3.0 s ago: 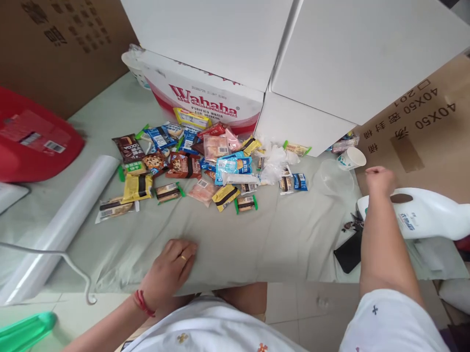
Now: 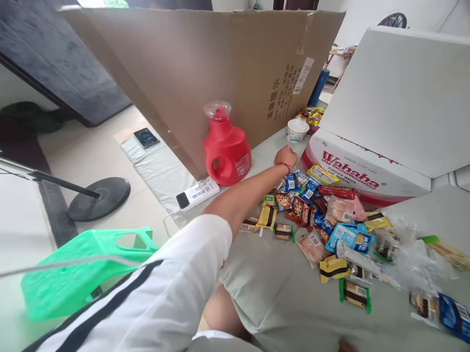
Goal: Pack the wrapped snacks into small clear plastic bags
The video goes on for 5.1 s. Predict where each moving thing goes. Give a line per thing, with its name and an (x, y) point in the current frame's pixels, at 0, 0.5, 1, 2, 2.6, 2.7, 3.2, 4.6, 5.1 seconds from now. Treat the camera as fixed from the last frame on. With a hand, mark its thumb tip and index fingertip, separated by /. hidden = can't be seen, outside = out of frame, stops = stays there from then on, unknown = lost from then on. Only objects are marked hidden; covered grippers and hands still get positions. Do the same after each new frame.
wide paper bowl with teal print: (297, 131) (297, 129) (293, 155) outside outside outside outside outside outside
crumpled white plastic wad: (297, 124) (299, 125) (293, 154) outside (465, 277) outside outside outside outside
left hand: (292, 154)/(293, 152) (293, 137)/(294, 134) (294, 174)/(293, 171) (330, 339)/(340, 333) (300, 303)/(306, 308) (300, 304)/(305, 309) outside (270, 276)/(269, 273) (271, 282)/(272, 278)

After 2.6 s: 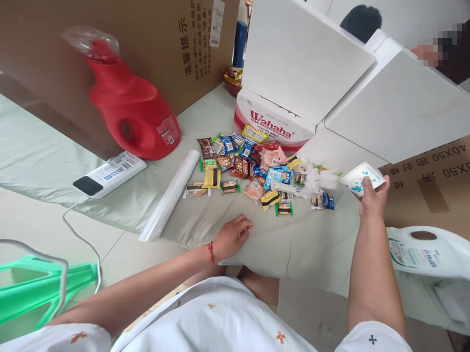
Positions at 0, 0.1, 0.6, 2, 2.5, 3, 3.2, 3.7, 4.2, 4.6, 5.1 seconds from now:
wide paper bowl with teal print: (363, 180) (361, 185) (296, 247) (368, 178) stops
crumpled white plastic wad: (330, 180) (339, 185) (339, 185) (339, 185) (334, 170) (327, 174) (337, 188) stops
clear plastic film: (310, 187) (310, 187) (310, 187) (310, 187) (310, 187) (310, 187) (311, 186) (257, 231) (254, 238) (254, 236) (252, 232)
left hand: (248, 229)/(254, 231) (248, 230)/(253, 232) (297, 244)/(294, 236) (223, 224)/(223, 224) (225, 227)/(226, 227) (224, 229)/(228, 230) (224, 230)/(229, 230) (248, 227)/(252, 234) (239, 228)/(236, 227) (242, 223)/(236, 227) (223, 206)/(218, 213)
right hand: (363, 175)/(384, 171) (370, 182)/(380, 177) (330, 245)/(308, 230) (353, 201)/(355, 201) (336, 168)/(338, 172) (338, 174)/(344, 173) (317, 188)/(323, 187) (266, 234)/(268, 230) (271, 242)/(271, 240) (270, 237)/(272, 233) (290, 255)/(292, 252)

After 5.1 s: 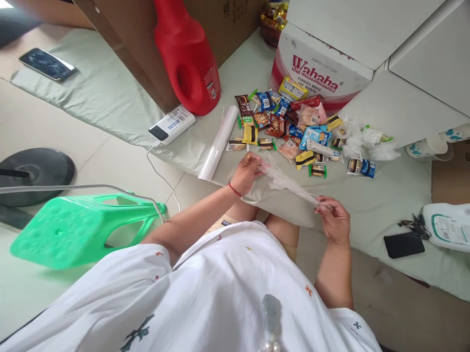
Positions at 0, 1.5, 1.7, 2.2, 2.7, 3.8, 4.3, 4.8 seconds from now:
clear plastic film: (286, 183) (293, 196) (296, 196) (295, 194) (297, 193) (295, 193) (300, 197) (301, 198)
light blue and white snack packets: (316, 143) (316, 143) (316, 143) (314, 141) hidden (293, 186) (298, 192) (298, 192)
left hand: (263, 154)/(257, 162) (279, 196)/(287, 186) (273, 199)/(275, 179) (272, 201)/(274, 176) (272, 201)/(274, 177) (272, 201)/(275, 177) (269, 211)/(277, 195) (275, 191)/(276, 193)
right hand: (322, 205)/(323, 204) (317, 191)/(320, 189) (330, 189)/(329, 190) (321, 155)/(322, 142) unknown

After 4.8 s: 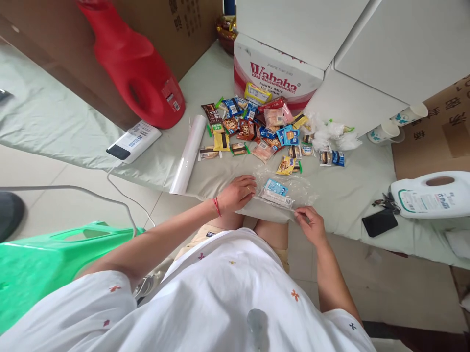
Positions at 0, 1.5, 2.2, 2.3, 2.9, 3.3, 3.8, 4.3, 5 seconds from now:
clear plastic film: (281, 197) (287, 193) (293, 193) (292, 193) (281, 195) (279, 197) (279, 196) (282, 194) (289, 192)
left hand: (254, 193)/(256, 196) (274, 183)/(273, 185) (279, 192)/(274, 195) (279, 194)/(275, 197) (279, 196)/(278, 178) (272, 194)/(270, 195) (267, 205)/(269, 194) (257, 183)/(254, 177) (273, 196)/(275, 199)
right hand: (296, 213)/(295, 214) (306, 191)/(307, 192) (312, 184)/(312, 186) (305, 180)/(304, 179) (288, 200)/(284, 203) (290, 203)/(284, 203) (291, 197)/(287, 190) (274, 202)/(270, 195) (278, 201)/(273, 195)

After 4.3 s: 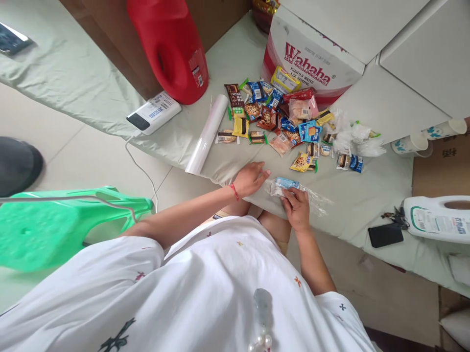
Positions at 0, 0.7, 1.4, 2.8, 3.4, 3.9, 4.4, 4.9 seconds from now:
clear plastic film: (292, 191) (301, 191) (301, 197) (287, 185) (285, 182) (276, 183) (269, 185) (288, 182)
light blue and white snack packets: (286, 187) (290, 186) (289, 188) (287, 184) (285, 182) (276, 184) (269, 185) (289, 182)
left hand: (270, 175)/(267, 169) (284, 191)/(285, 194) (285, 195)/(290, 194) (279, 196)/(284, 186) (283, 184)/(281, 179) (282, 170)/(285, 168) (275, 170)/(280, 157) (273, 162)/(280, 157)
right hand: (284, 197)/(280, 190) (288, 197)/(284, 191) (316, 199)/(315, 204) (294, 200)/(289, 186) (287, 187)/(288, 178) (282, 184)/(282, 170) (274, 189)/(273, 183) (292, 187)/(286, 190)

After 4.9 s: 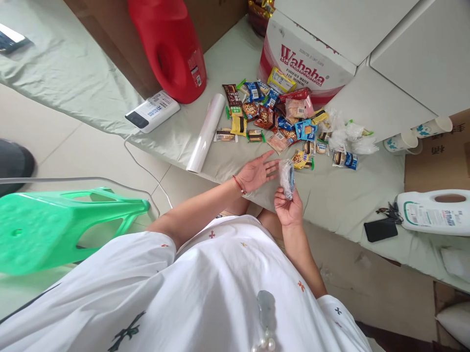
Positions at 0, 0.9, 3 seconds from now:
clear plastic film: (286, 178) (325, 223) (382, 159)
light blue and white snack packets: (287, 178) (326, 222) (382, 159)
left hand: (271, 158)/(278, 154) (263, 168)/(261, 170) (242, 174)/(248, 178)
right hand: (291, 183)/(285, 186) (332, 220)/(334, 228) (386, 151)/(388, 156)

